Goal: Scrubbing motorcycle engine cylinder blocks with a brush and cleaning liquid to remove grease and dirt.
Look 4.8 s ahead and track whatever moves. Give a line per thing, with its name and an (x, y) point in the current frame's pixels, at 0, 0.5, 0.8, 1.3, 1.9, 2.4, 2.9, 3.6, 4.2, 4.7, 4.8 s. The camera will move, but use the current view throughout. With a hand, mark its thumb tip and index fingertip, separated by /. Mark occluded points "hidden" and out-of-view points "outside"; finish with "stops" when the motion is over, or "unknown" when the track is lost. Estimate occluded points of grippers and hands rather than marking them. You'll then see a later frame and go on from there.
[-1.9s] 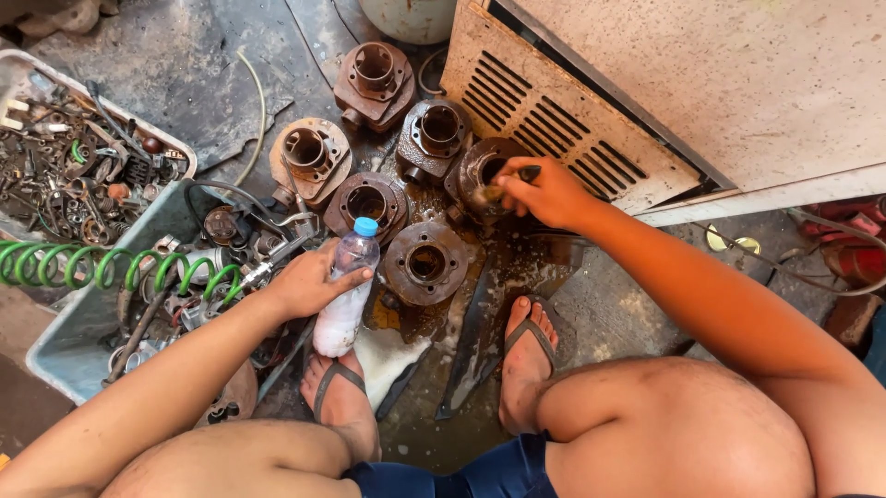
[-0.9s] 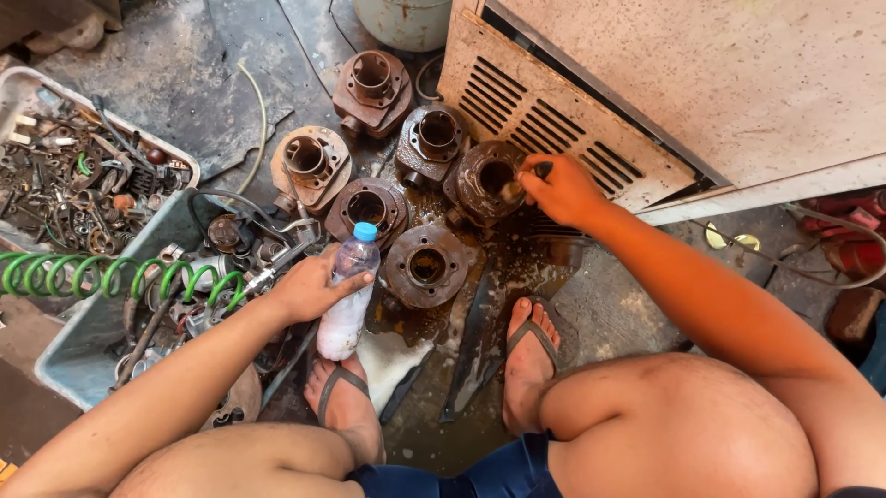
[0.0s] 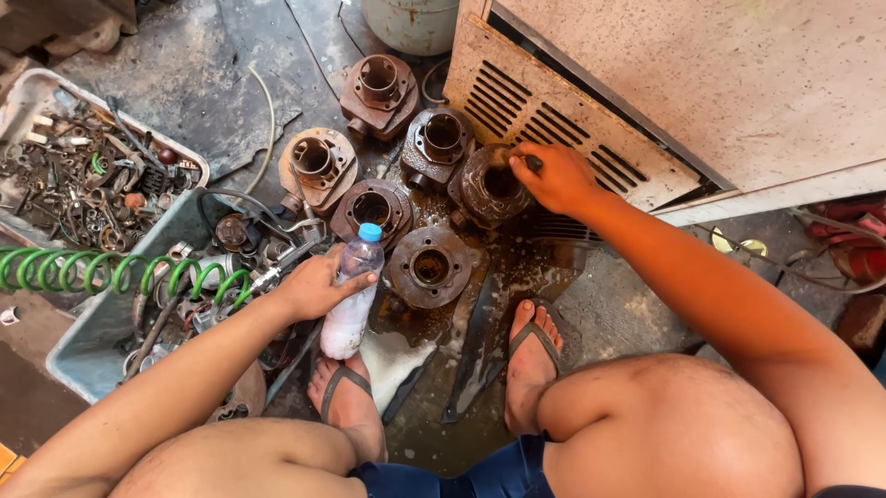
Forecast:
clear plastic bottle with blue cap: (353, 290) (354, 291) (354, 292) (354, 293) (355, 292) (404, 248) (425, 218) (385, 262) (365, 268) (378, 269) (385, 269)
small brush with dark handle: (521, 158) (511, 166) (517, 157) (531, 143) (515, 202) (571, 174) (570, 191) (531, 156) (497, 178) (518, 200) (525, 195)
left hand: (384, 275)/(356, 261) (385, 272)/(357, 256) (383, 274)/(354, 260) (385, 272)/(356, 262) (386, 271)/(357, 261) (438, 209)/(421, 241) (479, 210)/(431, 197) (425, 236)/(397, 243) (388, 237)/(383, 244) (412, 242)/(397, 252) (427, 240)/(409, 251)
right hand: (512, 162)/(508, 164) (503, 173)/(498, 174) (509, 162)/(507, 163) (521, 143)/(519, 146) (518, 196)/(510, 201) (566, 170)/(552, 167) (571, 187)/(556, 184) (522, 168)/(515, 167) (492, 173)/(489, 183) (514, 196)/(515, 204) (521, 188)/(527, 199)

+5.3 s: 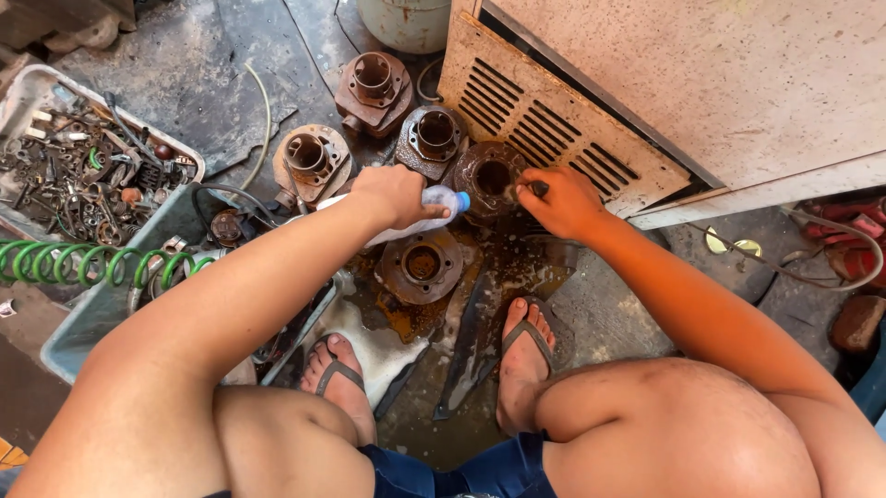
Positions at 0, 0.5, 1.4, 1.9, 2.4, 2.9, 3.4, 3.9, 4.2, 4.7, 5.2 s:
clear plastic bottle with blue cap: (393, 216) (378, 209) (314, 282) (316, 282) stops
small brush with dark handle: (527, 190) (519, 190) (457, 211) (464, 221) (471, 240) (472, 242) (458, 203) (437, 181) (460, 235) (470, 248) (494, 241)
left hand: (450, 214)/(416, 198) (434, 205)/(403, 194) (350, 248)/(329, 263) (354, 249)/(333, 263) (350, 247)/(331, 264) (355, 253)/(337, 270) stops
right hand: (519, 180)/(519, 191) (515, 186)/(508, 193) (451, 215)/(458, 217) (461, 227)/(471, 230) (465, 250)/(475, 247) (468, 259)/(478, 252) (456, 212)/(460, 210) (434, 197)/(439, 194) (458, 238)/(470, 240) (476, 265)/(482, 260) (484, 271)/(485, 258)

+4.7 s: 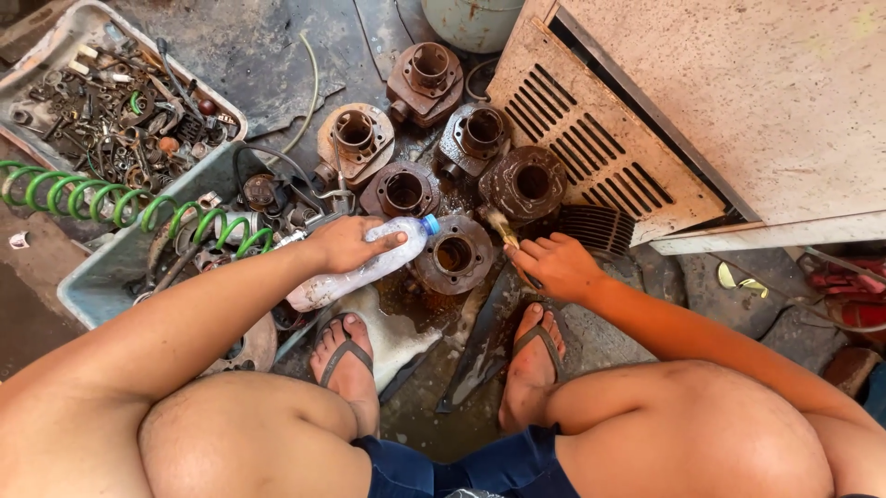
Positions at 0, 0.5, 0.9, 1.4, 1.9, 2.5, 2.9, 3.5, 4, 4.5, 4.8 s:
small brush with dark handle: (512, 246) (534, 244) (521, 234) (528, 233) (524, 233) (531, 229) (523, 192) (559, 160) (565, 174) (566, 183) (548, 189)
right hand: (516, 263)/(523, 259) (520, 272)/(523, 258) (517, 250)/(526, 245) (516, 235)/(526, 235) (517, 242)/(521, 237) (520, 240)/(530, 239) (526, 190)/(525, 193) (553, 162)/(558, 170) (560, 170)/(563, 175) (560, 178)/(558, 188) (544, 192)/(544, 202)

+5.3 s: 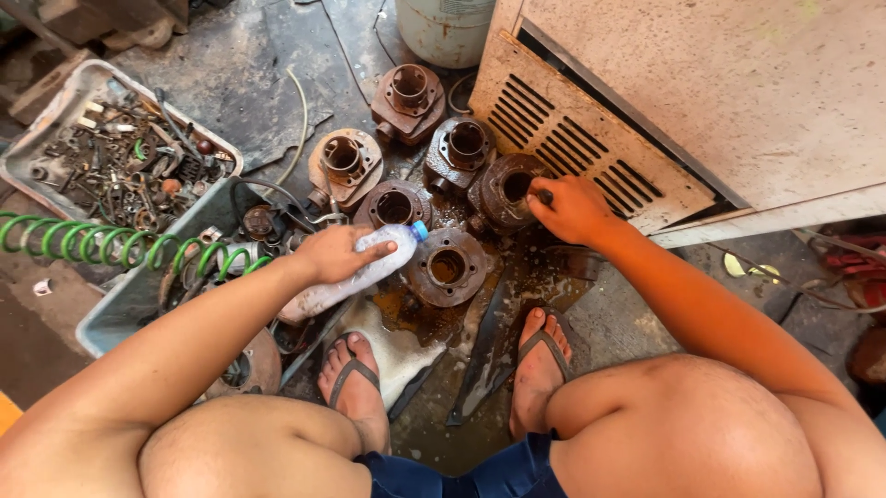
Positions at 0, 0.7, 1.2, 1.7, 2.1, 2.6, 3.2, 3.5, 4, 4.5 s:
clear plastic bottle with blue cap: (353, 271) (284, 231) (306, 266) (292, 276) stops
small brush with dark handle: (537, 194) (508, 212) (377, 226) (356, 216) (353, 227) (353, 230) (360, 235) (375, 245) (379, 236) (345, 183)
left hand: (395, 244)/(373, 254) (346, 241)/(324, 215) (321, 219)/(319, 240) (305, 231)/(308, 251) (306, 233)/(309, 252) (303, 234)/(307, 252) (303, 236)/(307, 257) (306, 237)/(309, 257) (309, 236)/(312, 253) (299, 235)/(304, 252)
right hand: (529, 193)/(537, 205) (503, 219)/(500, 215) (370, 231)/(378, 239) (349, 220)/(359, 219) (346, 232)/(359, 231) (353, 235)/(367, 238) (360, 250)/(377, 245) (370, 252)/(389, 245) (374, 243)/(389, 241) (344, 185)/(356, 186)

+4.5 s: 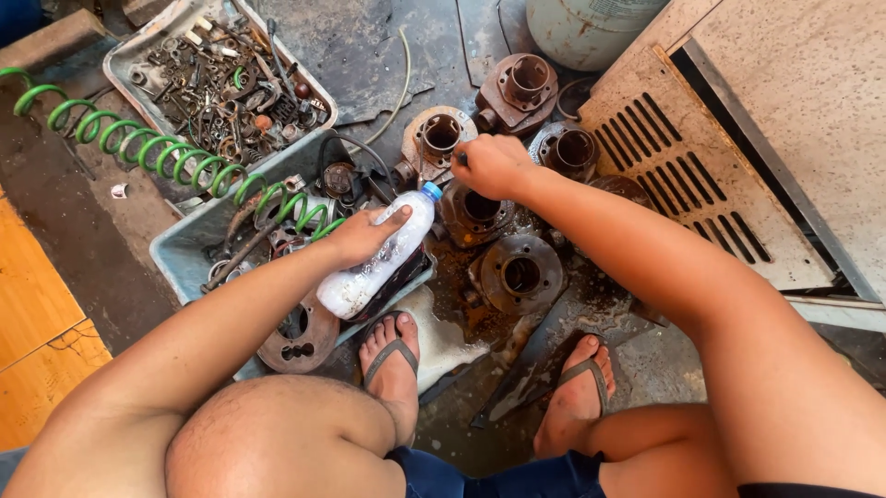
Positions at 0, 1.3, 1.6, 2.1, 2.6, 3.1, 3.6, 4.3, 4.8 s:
clear plastic bottle with blue cap: (379, 250) (385, 256) (383, 256) (382, 257) (376, 249) (380, 250) (382, 254) (400, 256) (400, 240)
small brush with dark handle: (454, 165) (495, 229) (504, 229) (503, 235) (468, 160) (477, 147) (533, 205) (572, 215) (576, 237)
left hand: (400, 209)/(392, 225) (423, 219)/(409, 235) (419, 218)/(405, 234) (420, 218)/(406, 235) (399, 206)/(392, 221) (405, 209)/(394, 223) (410, 213)/(398, 227) (445, 234)/(418, 237) (446, 230)/(413, 218)
right hand: (454, 168)/(462, 170) (491, 237)/(503, 236) (500, 253)/(512, 244) (501, 267)/(509, 257) (460, 167)/(469, 178) (468, 157)/(477, 166) (519, 212)/(519, 218) (568, 217)/(559, 212) (572, 240)/(565, 237)

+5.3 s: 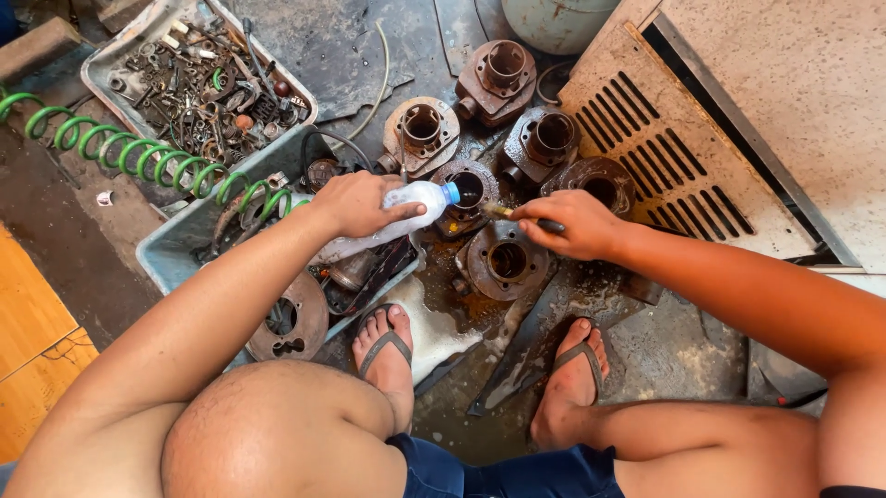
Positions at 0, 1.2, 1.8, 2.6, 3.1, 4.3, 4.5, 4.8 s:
clear plastic bottle with blue cap: (382, 221) (323, 203) (270, 297) (299, 304) (381, 272) (388, 286) (383, 287) (380, 287)
small brush with dark handle: (523, 219) (440, 194) (441, 222) (474, 228) (439, 171) (475, 218) (472, 239) (463, 236)
left hand: (422, 209)/(398, 190) (342, 161)/(336, 181) (291, 256)/(291, 273) (307, 275)/(301, 266) (437, 243)/(409, 238) (424, 257)/(396, 266) (420, 257)/(391, 266) (416, 256)/(388, 265)
right hand: (520, 225)/(517, 224) (430, 197)/(438, 198) (434, 229)/(440, 220) (464, 242)/(467, 234) (437, 181)/(441, 183) (470, 228)/(478, 223) (468, 243)/(480, 235) (467, 251)/(476, 240)

